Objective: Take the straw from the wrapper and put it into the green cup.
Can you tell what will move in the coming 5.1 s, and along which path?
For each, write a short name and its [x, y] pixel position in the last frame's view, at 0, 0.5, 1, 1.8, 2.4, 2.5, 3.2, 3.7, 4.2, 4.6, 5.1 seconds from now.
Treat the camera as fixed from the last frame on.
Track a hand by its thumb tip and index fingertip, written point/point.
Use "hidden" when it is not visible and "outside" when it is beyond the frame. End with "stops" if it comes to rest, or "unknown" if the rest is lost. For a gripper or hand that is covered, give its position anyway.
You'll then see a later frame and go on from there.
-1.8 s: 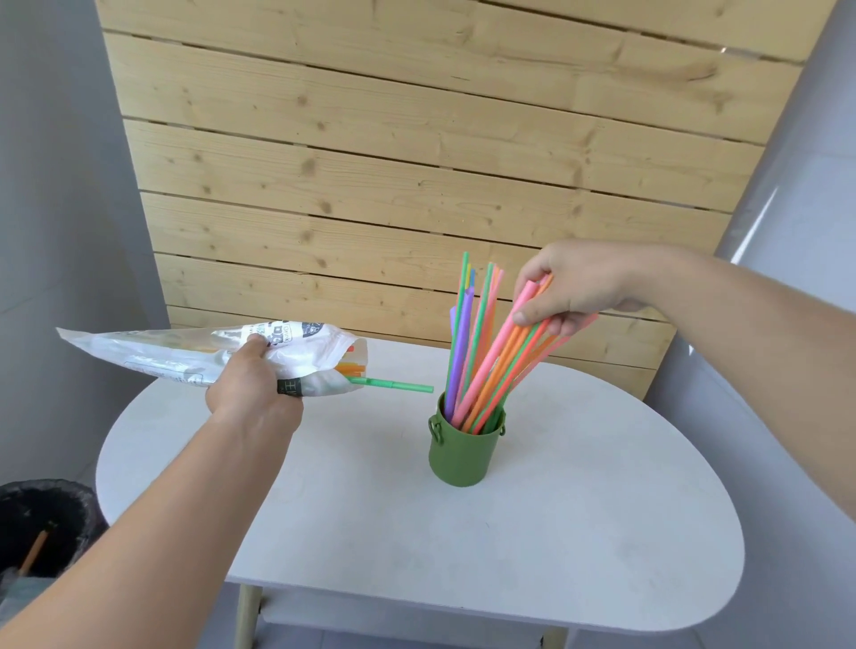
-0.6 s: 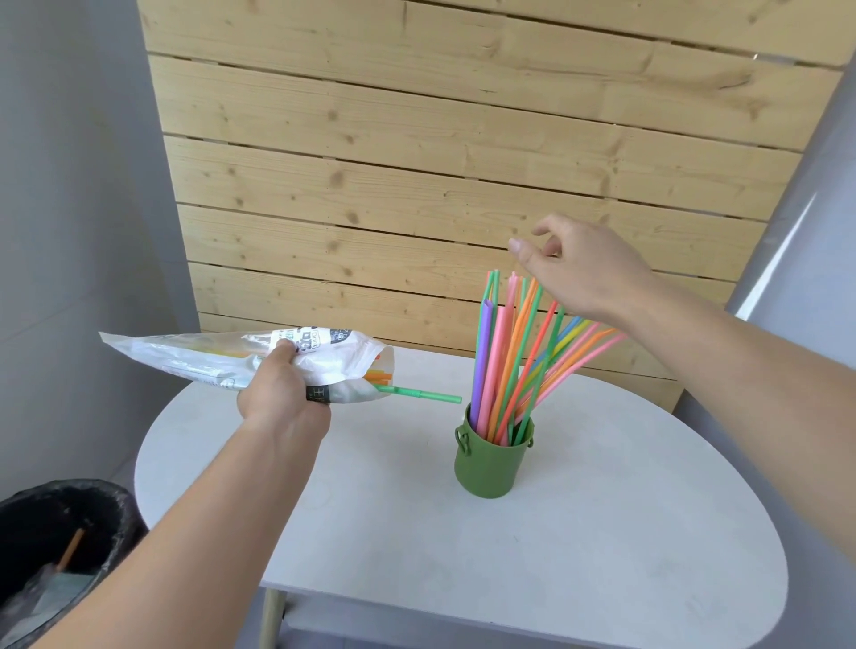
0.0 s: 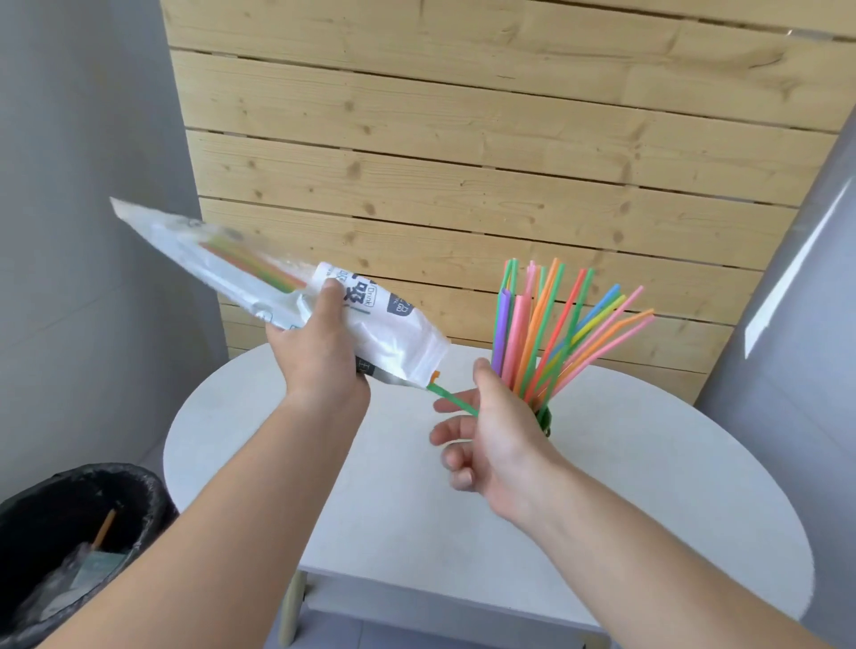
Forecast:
white plastic straw wrapper: [288, 297] [308, 272] [312, 349] [310, 350] [278, 344] [278, 344] [285, 348] [283, 348] [288, 348] stops
bunch of yellow, orange and green straws: [328, 321] [364, 319] [379, 363] [383, 364] [484, 344] [515, 336] [618, 299] [608, 293] [623, 328] [627, 336] [635, 334]
left hand: [341, 283]/[314, 284] [366, 278]/[331, 272] [350, 328]/[331, 341] [351, 327]/[336, 342] [323, 322]/[307, 334] [325, 323]/[309, 335] [331, 327]/[316, 338] [329, 326]/[312, 338] [332, 326]/[317, 339] [336, 327]/[320, 338] [338, 327]/[324, 337]
right hand: [475, 364]/[438, 415] [474, 376]/[459, 406] [460, 355]/[456, 383] [454, 355]/[456, 381] [563, 313]/[563, 330] [595, 295]/[600, 316] [704, 242]/[709, 265] [697, 241]/[702, 265] [703, 271]/[702, 290] [709, 276]/[701, 291] [733, 264]/[710, 278]

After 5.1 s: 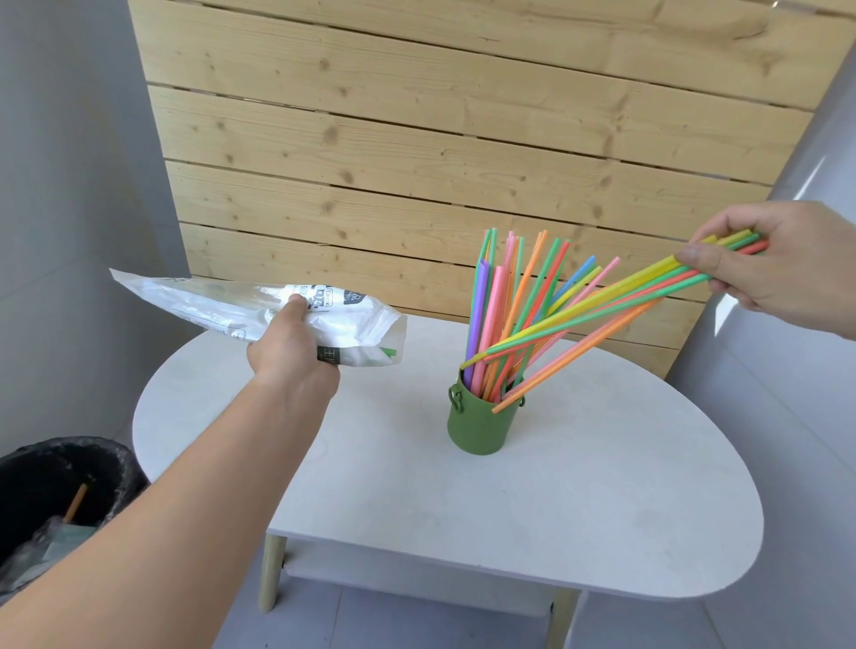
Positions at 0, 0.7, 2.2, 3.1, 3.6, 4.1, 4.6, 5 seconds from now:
white plastic straw wrapper: [265, 318] [267, 320] [273, 323] [269, 321] [270, 321] [267, 319] [280, 257] [304, 239]
bunch of yellow, orange and green straws: [607, 302] [585, 273] [596, 310] [497, 305] stops
bunch of mostly green straws: hidden hidden hidden hidden hidden hidden [291, 264] [323, 261]
left hand: [312, 296]/[298, 307] [313, 297]/[301, 308] [320, 301]/[310, 312] [316, 299]/[308, 306] [315, 295]/[307, 300] [312, 295]/[307, 300] [332, 249]/[308, 247] [363, 252]/[331, 233]
right hand: [702, 229]/[681, 247] [646, 210]/[647, 219] [660, 256]/[660, 262] [475, 239]/[502, 220] [507, 175]/[520, 157] [503, 185]/[508, 160] [441, 340]/[392, 368] [450, 351]/[386, 359]

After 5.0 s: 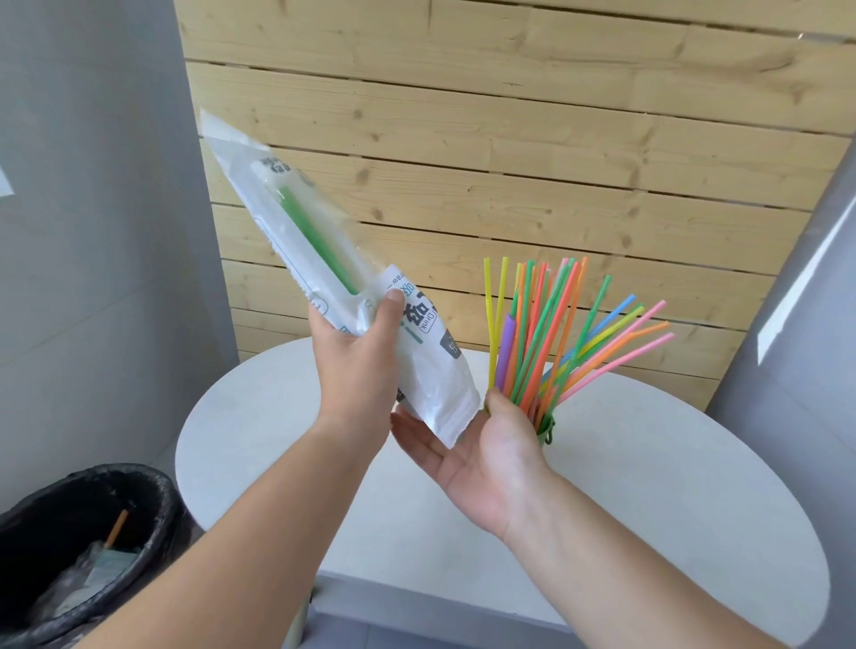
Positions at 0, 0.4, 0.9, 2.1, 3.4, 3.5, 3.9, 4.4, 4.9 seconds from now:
white plastic straw wrapper: [341, 281] [339, 284] [326, 334] [284, 344] [308, 343] [308, 343] [308, 342] [309, 341] [304, 316]
bunch of mostly green straws: [358, 301] [378, 318] [385, 360] [517, 333] [549, 343] [542, 342] [530, 346] [526, 352] [534, 339]
left hand: [396, 293]/[366, 274] [395, 293]/[388, 283] [369, 318]/[368, 325] [333, 321]/[325, 325] [354, 325]/[348, 330] [354, 326]/[350, 330] [354, 326]/[350, 329] [355, 325]/[353, 326] [349, 299]/[348, 299]
right hand: [481, 387]/[418, 394] [479, 393]/[461, 412] [469, 368]/[464, 388] [595, 294]/[605, 313] [543, 278]/[570, 279] [532, 273]/[560, 269] [525, 263]/[546, 263] [501, 268]/[513, 256] [557, 274]/[529, 319]

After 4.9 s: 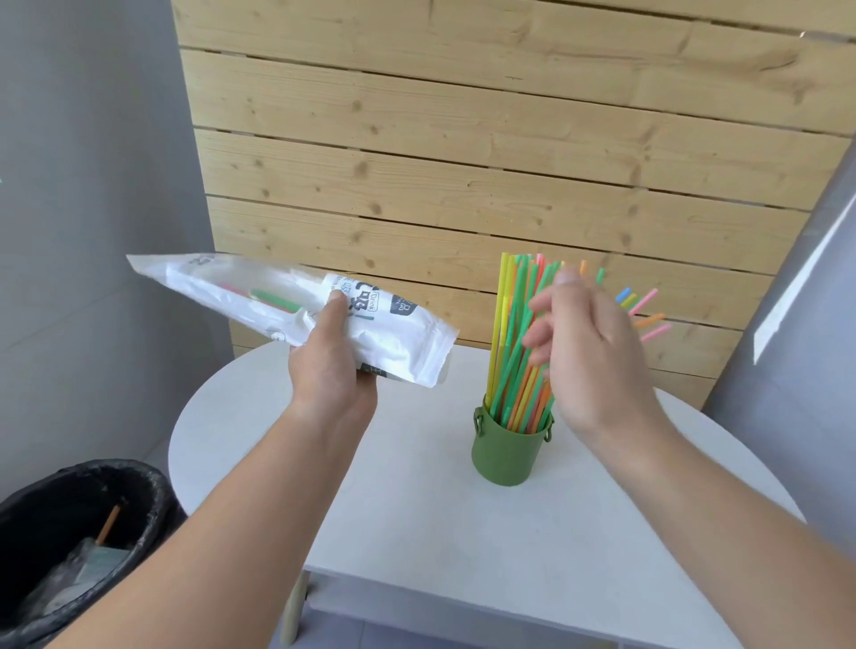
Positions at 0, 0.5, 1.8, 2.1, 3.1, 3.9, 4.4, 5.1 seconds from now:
white plastic straw wrapper: [301, 310] [370, 274] [393, 259] [371, 232] [351, 230] [341, 233] [342, 240] [276, 285]
bunch of green, yellow and pink straws: [328, 318] [373, 290] [419, 315] [402, 316] [389, 318] [397, 329] [398, 336] [549, 314]
left hand: [347, 293]/[347, 294] [440, 295]/[439, 290] [452, 316]/[458, 287] [443, 307]/[447, 275] [428, 304]/[438, 269] [412, 292]/[420, 256] [414, 294]/[421, 260] [350, 290]/[351, 276]
right hand: [562, 269]/[531, 315] [503, 367]/[462, 338] [489, 382]/[452, 384] [493, 381]/[451, 397] [479, 377]/[460, 390] [471, 375]/[468, 384] [471, 381]/[469, 386] [619, 295]/[620, 311]

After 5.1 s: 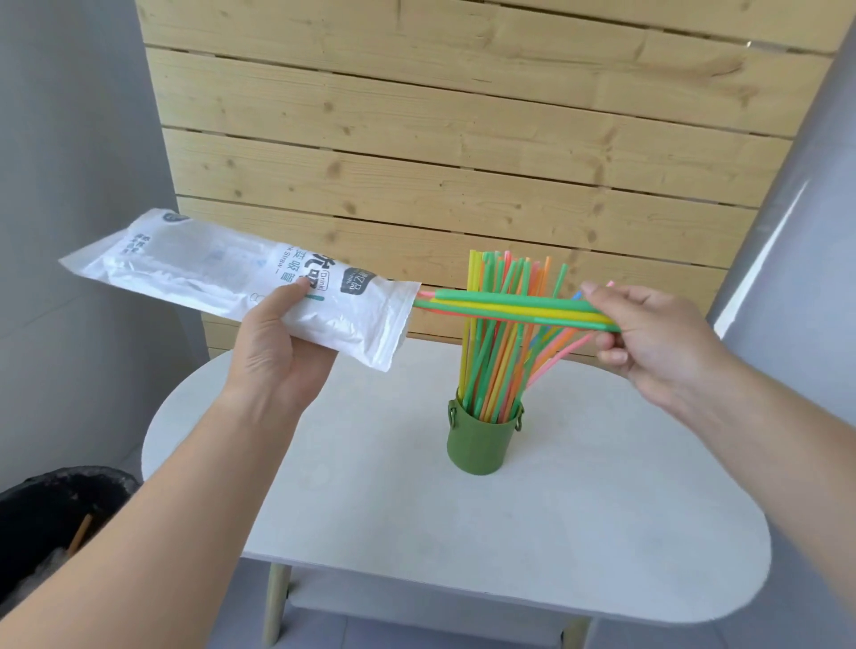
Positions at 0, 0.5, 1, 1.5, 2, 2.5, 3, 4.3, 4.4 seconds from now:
white plastic straw wrapper: [247, 284] [244, 300] [254, 300] [263, 299] [266, 301] [272, 301] [272, 301] [282, 309] [279, 307]
bunch of green, yellow and pink straws: [515, 308] [563, 313] [610, 350] [600, 348] [604, 319] [581, 325] [559, 330] [500, 352] [499, 347]
left hand: [322, 288]/[322, 274] [321, 300]/[317, 290] [332, 304]/[328, 297] [338, 306]/[336, 295] [341, 305]/[340, 294] stops
right hand: [578, 288]/[580, 303] [637, 293]/[640, 299] [684, 306]/[687, 317] [642, 287]/[665, 297] [647, 258]/[662, 264] [608, 268]/[624, 272] [562, 270]/[582, 272] [488, 280]/[498, 249] [496, 268]/[508, 233]

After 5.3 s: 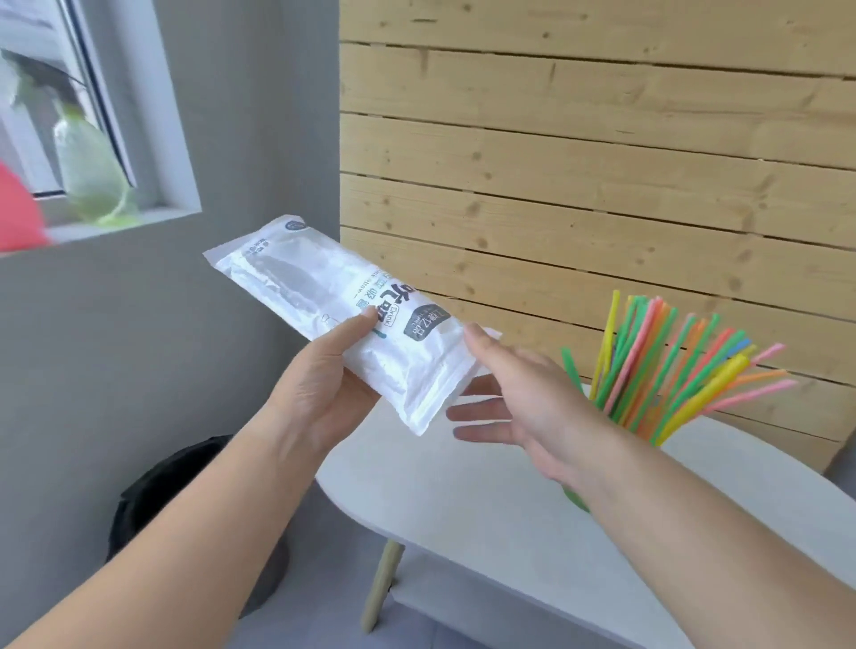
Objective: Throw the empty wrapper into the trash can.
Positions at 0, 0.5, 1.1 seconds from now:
white plastic straw wrapper: [354, 316] [127, 444] [198, 536]
left hand: [384, 317]/[399, 303] [222, 516]/[233, 491] [180, 574]/[203, 580]
right hand: [459, 330]/[450, 363] [235, 456]/[224, 471] [263, 521]/[246, 541]

